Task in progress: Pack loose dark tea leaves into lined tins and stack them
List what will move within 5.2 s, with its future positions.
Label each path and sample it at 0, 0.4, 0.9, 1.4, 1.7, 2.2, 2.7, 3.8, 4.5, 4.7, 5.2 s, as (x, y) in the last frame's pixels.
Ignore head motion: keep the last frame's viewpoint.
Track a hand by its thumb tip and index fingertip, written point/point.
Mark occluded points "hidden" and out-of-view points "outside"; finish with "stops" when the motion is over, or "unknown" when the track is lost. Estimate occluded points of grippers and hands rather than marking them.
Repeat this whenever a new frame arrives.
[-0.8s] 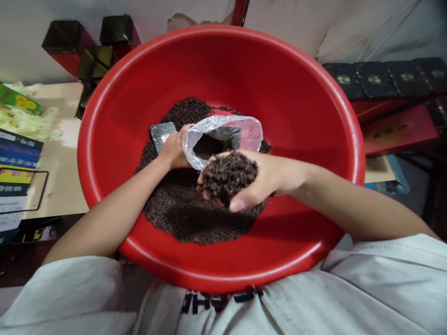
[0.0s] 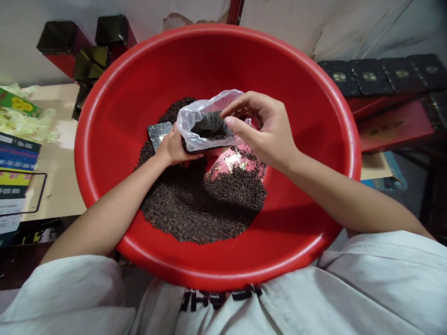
red tin with clear plastic liner: hidden (208, 119) (179, 82) (159, 70) (154, 66) (156, 52) (155, 52) (204, 110) (203, 132) (204, 131) (197, 130)
small flat metal scoop: (159, 134) (159, 134) (164, 139) (167, 144) (188, 136) (182, 115) hidden (238, 144) stops
loose dark tea leaves: (199, 205) (187, 208) (185, 204) (185, 204) (185, 204) (185, 204) (185, 204) (185, 204) (198, 203) (203, 199) (210, 104)
right hand: (223, 119)/(218, 120) (199, 208)/(196, 198) (170, 163)/(176, 143) (168, 160)/(177, 136) (208, 136)/(202, 131) (192, 110)/(189, 111) unknown

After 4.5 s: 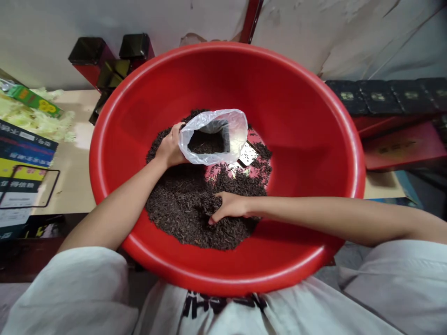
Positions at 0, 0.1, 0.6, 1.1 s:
red tin with clear plastic liner: (212, 140) (212, 139) (206, 138) (202, 125)
loose dark tea leaves: (203, 209) (209, 206) (223, 117) (214, 137)
right hand: (209, 224)/(207, 210) (212, 216)/(209, 204) (209, 136)/(207, 130) (198, 147)/(199, 144)

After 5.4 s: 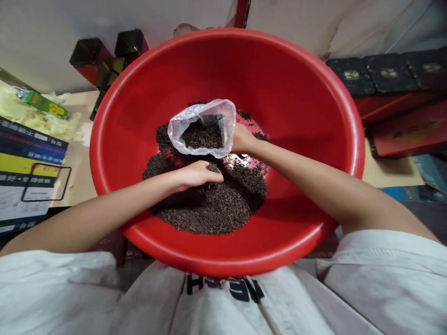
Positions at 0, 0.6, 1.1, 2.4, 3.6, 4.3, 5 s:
red tin with clear plastic liner: (203, 132) (209, 132) (202, 132) (202, 128) hidden (205, 120) (205, 117)
loose dark tea leaves: (212, 173) (213, 120) (174, 180) (218, 153) (200, 194) (200, 194) (194, 203)
left hand: (222, 180)/(219, 180) (218, 129)/(217, 118) (244, 192)/(244, 176) (235, 172)/(231, 158) (177, 101)/(176, 118) (179, 97)/(165, 96) (176, 128)/(186, 131)

